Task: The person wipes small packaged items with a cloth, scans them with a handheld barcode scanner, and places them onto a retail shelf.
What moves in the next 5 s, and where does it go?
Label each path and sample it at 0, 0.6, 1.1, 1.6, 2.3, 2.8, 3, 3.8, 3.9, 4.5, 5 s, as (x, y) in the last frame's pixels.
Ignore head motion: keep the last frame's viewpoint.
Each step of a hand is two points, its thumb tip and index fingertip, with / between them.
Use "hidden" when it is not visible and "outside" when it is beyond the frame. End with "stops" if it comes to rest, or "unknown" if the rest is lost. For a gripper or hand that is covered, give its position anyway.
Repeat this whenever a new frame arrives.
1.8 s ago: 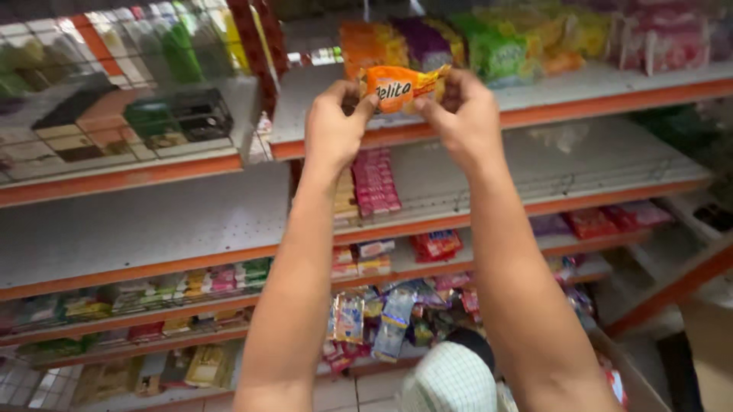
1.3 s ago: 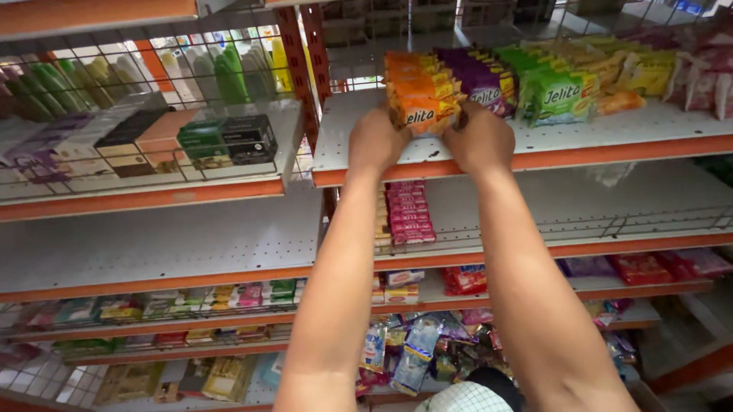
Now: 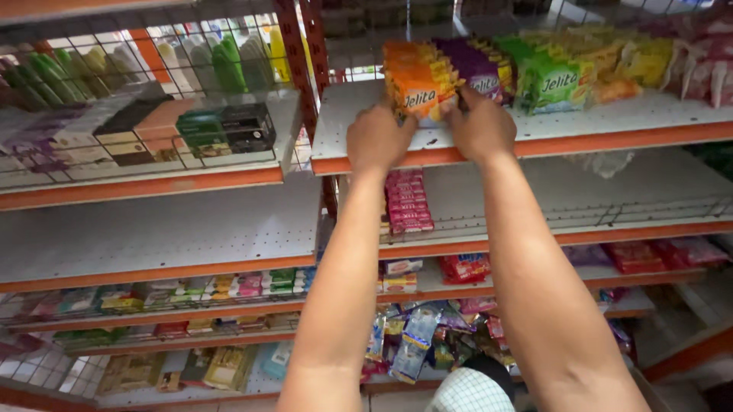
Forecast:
left hand: (416, 117)/(393, 106) (406, 99)/(397, 99) (594, 331)/(588, 329) outside outside outside outside outside outside outside outside
right hand: (444, 107)/(458, 88) (452, 105)/(470, 88) (604, 338)/(603, 335) outside outside outside outside outside outside outside outside

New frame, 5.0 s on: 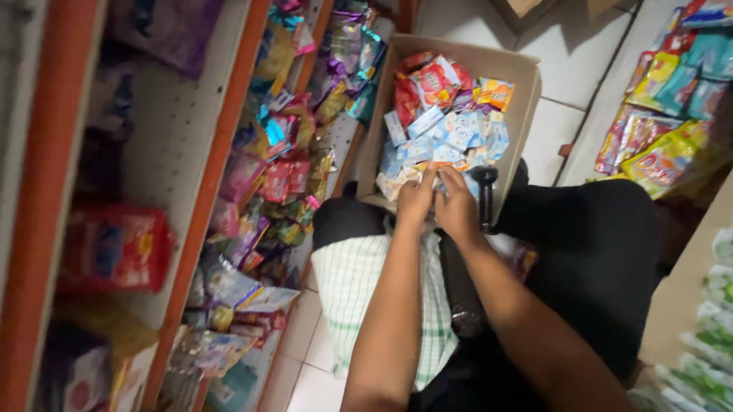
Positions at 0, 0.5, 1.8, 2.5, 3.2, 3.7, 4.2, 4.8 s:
orange Jelita soap packet: (435, 172) (407, 174) (417, 220) (425, 219) (431, 218) hidden hidden (429, 219)
white and green checked cloth: (372, 303) (372, 303) (391, 294) (384, 296) stops
left hand: (432, 166)/(420, 186) (397, 178)/(399, 169) (427, 210)/(431, 189) (418, 202)/(432, 186) (417, 198)/(436, 187) (406, 188)/(431, 191) (409, 193)/(434, 197) (410, 198)/(430, 189)
right hand: (439, 190)/(440, 172) (440, 222)/(443, 215) (447, 225)/(444, 202) (432, 237)/(445, 201) (436, 232)/(449, 195) (414, 260)/(422, 219) (422, 246)/(428, 207) (432, 235)/(445, 198)

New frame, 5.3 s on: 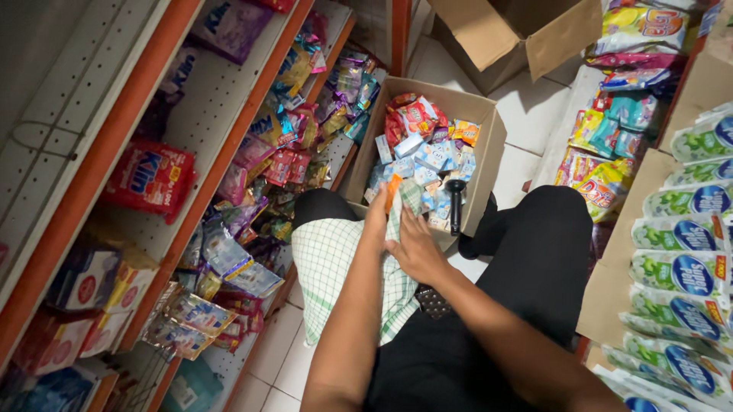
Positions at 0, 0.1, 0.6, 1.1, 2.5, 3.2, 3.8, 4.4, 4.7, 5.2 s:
orange Jelita soap packet: (393, 191) (396, 192) hidden hidden (404, 199) (409, 199) (407, 210) (407, 205) stops
left hand: (382, 182)/(405, 185) (384, 186)/(404, 185) (379, 183)/(400, 182) (386, 185)/(411, 191) (409, 206)/(410, 189) (413, 207)/(415, 195) (416, 217)/(417, 205) (418, 212)/(419, 203) (416, 210)/(416, 201) (413, 207)/(410, 199)
right hand: (391, 239)/(402, 207) (393, 231)/(404, 201) (391, 237)/(401, 204) (391, 234)/(401, 201) (424, 203)/(443, 193) (433, 202)/(427, 200) (434, 200)/(428, 197) (440, 197)/(435, 196) (429, 205)/(429, 198) (425, 209)/(424, 207)

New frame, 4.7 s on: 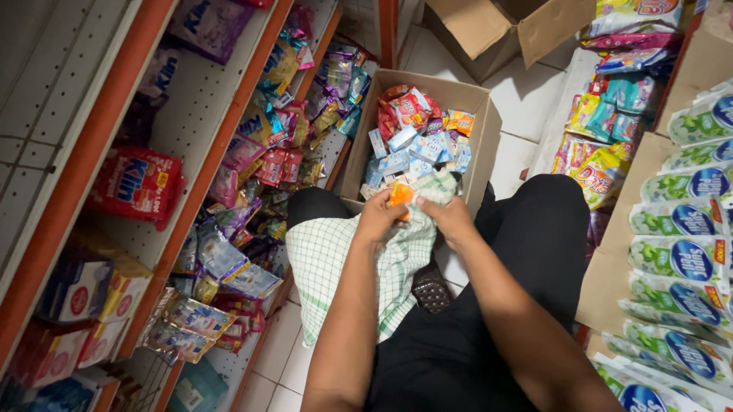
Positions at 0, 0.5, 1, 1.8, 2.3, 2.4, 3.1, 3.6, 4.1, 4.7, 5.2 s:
orange Jelita soap packet: (401, 198) (404, 196) (410, 201) (410, 197) (367, 186) (392, 199) (406, 212) (407, 220) (414, 231) (414, 231) (411, 224)
left hand: (409, 204)/(409, 195) (406, 202)/(403, 193) (406, 201)/(407, 197) (415, 206)/(416, 199) (358, 183)/(360, 170) (386, 191)/(390, 180) (407, 204)/(405, 200) (415, 214)/(411, 209) (420, 225)/(416, 218) (422, 227)/(416, 223) (416, 221)/(414, 213)
right hand: (422, 198)/(421, 191) (418, 203)/(417, 200) (420, 199)/(419, 197) (430, 191)/(425, 192) (442, 184)/(441, 178) (443, 182)/(438, 180) (445, 184)/(423, 184) (418, 203)/(418, 207) (419, 196)/(422, 205) (417, 200)/(427, 207) (422, 195)/(419, 198)

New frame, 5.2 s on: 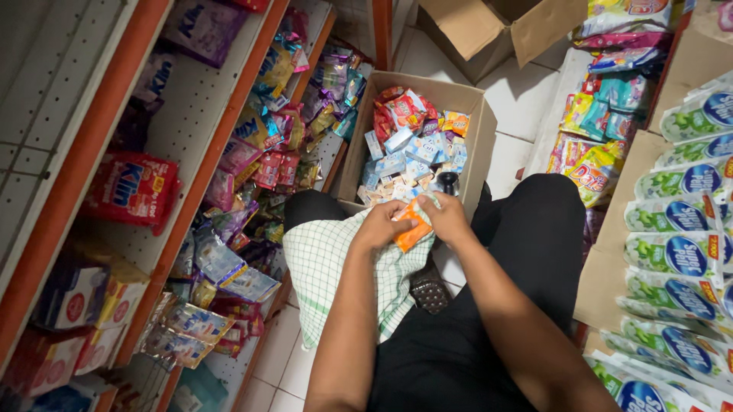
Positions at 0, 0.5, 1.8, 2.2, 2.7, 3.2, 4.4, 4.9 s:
orange Jelita soap packet: (410, 227) (410, 228) (406, 222) (409, 227) (407, 221) (413, 218) (421, 221) (418, 212)
left hand: (415, 224)/(412, 216) (416, 224)/(414, 216) (402, 202)/(402, 198) (407, 209)/(405, 205) (405, 205)/(400, 195) (410, 211)/(408, 197) (420, 225)/(421, 207) (414, 214)/(411, 196)
right hand: (420, 198)/(418, 201) (419, 200)/(418, 202) (414, 202)/(423, 210) (440, 184)/(418, 195) (416, 200)/(412, 201) (424, 191)/(419, 193) (427, 190)/(423, 196) (430, 188)/(424, 193)

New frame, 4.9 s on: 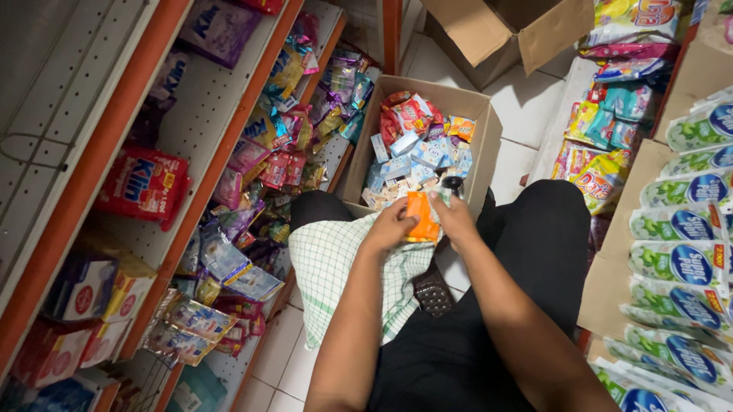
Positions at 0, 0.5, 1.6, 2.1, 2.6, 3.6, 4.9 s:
orange Jelita soap packet: (421, 217) (420, 212) outside outside (415, 98) (360, 227) (378, 223)
white and green checked cloth: (357, 263) (356, 262) hidden hidden hidden (323, 322) (329, 287)
left hand: (417, 219)/(415, 201) (416, 213)/(416, 195) outside outside (403, 93)/(407, 79) (360, 232)/(357, 215) (382, 232)/(386, 217)
right hand: (434, 193)/(428, 199) (433, 196)/(429, 194) outside outside outside (381, 291)/(366, 281) (391, 234)/(387, 232)

